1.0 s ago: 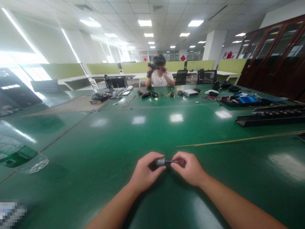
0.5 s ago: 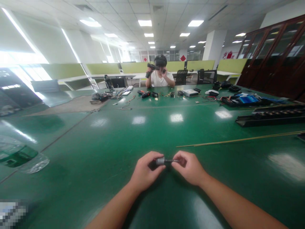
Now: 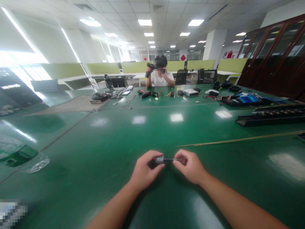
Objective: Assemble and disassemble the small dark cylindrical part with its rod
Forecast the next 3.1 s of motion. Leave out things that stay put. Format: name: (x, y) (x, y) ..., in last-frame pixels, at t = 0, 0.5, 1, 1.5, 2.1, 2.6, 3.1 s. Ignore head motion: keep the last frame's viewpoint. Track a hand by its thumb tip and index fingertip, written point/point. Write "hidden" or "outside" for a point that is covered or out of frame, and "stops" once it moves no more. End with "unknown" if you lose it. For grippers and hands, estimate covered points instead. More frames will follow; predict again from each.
small dark cylindrical part with rod: (161, 160) (161, 159) (161, 159) (156, 155) (118, 162) (89, 192) outside
left hand: (162, 164)/(163, 156) (162, 164)/(162, 156) (162, 163)/(162, 156) (160, 157)/(157, 154) (133, 161)/(126, 155) unknown
right hand: (174, 162)/(176, 163) (175, 162)/(176, 162) (175, 161)/(176, 162) (178, 152)/(181, 162) (174, 153)/(177, 165) (173, 154)/(177, 166) (170, 164)/(172, 165)

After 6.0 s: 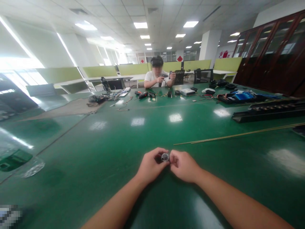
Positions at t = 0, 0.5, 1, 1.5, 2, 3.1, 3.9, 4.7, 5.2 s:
left hand: (169, 161)/(169, 154) (168, 157)/(168, 149) (166, 158)/(164, 152) (168, 159)/(167, 152) (168, 158)/(167, 149) (167, 156)/(166, 148) stops
right hand: (174, 166)/(173, 165) (173, 164)/(174, 163) (174, 160)/(170, 149) (172, 159)/(169, 155) (172, 157)/(169, 156) (171, 155)/(169, 156) stops

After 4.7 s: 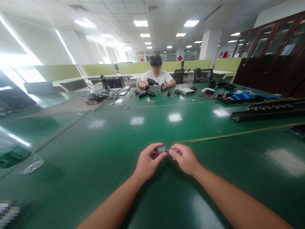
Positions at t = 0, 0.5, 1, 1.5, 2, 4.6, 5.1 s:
small dark cylindrical part with rod: (163, 150) (162, 150) (160, 148) (159, 148) (155, 148) hidden hidden
left hand: (165, 153)/(164, 146) (165, 153)/(163, 146) (163, 151)/(161, 144) (162, 150)/(160, 144) (159, 151)/(150, 152) unknown
right hand: (170, 151)/(170, 155) (170, 151)/(170, 154) (171, 150)/(171, 154) (173, 149)/(173, 154) (177, 144)/(176, 152) (161, 165)/(167, 173) (161, 166)/(168, 174)

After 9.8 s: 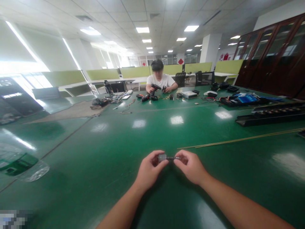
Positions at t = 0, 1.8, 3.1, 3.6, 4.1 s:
small dark cylindrical part with rod: (164, 158) hidden hidden hidden (104, 189)
left hand: (167, 161)/(165, 154) (136, 189)/(139, 174) unknown
right hand: (175, 161)/(175, 160) (173, 160)/(174, 163) (169, 170)/(170, 169) stops

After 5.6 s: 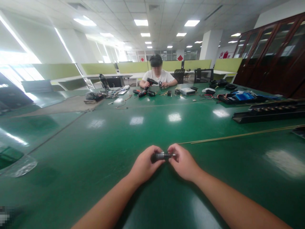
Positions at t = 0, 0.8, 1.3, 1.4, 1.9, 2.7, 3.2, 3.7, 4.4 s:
left hand: (162, 160)/(161, 154) (164, 161)/(161, 156) (164, 161)/(164, 153) (164, 161)/(164, 153) (163, 160)/(163, 153) (162, 158)/(161, 146) stops
right hand: (172, 159)/(168, 153) (168, 159)/(166, 157) (168, 159)/(166, 156) (168, 159)/(167, 156) (168, 159)/(167, 156) (169, 155)/(169, 155) (170, 154)/(170, 153) (170, 153)/(170, 152) (171, 151)/(171, 150)

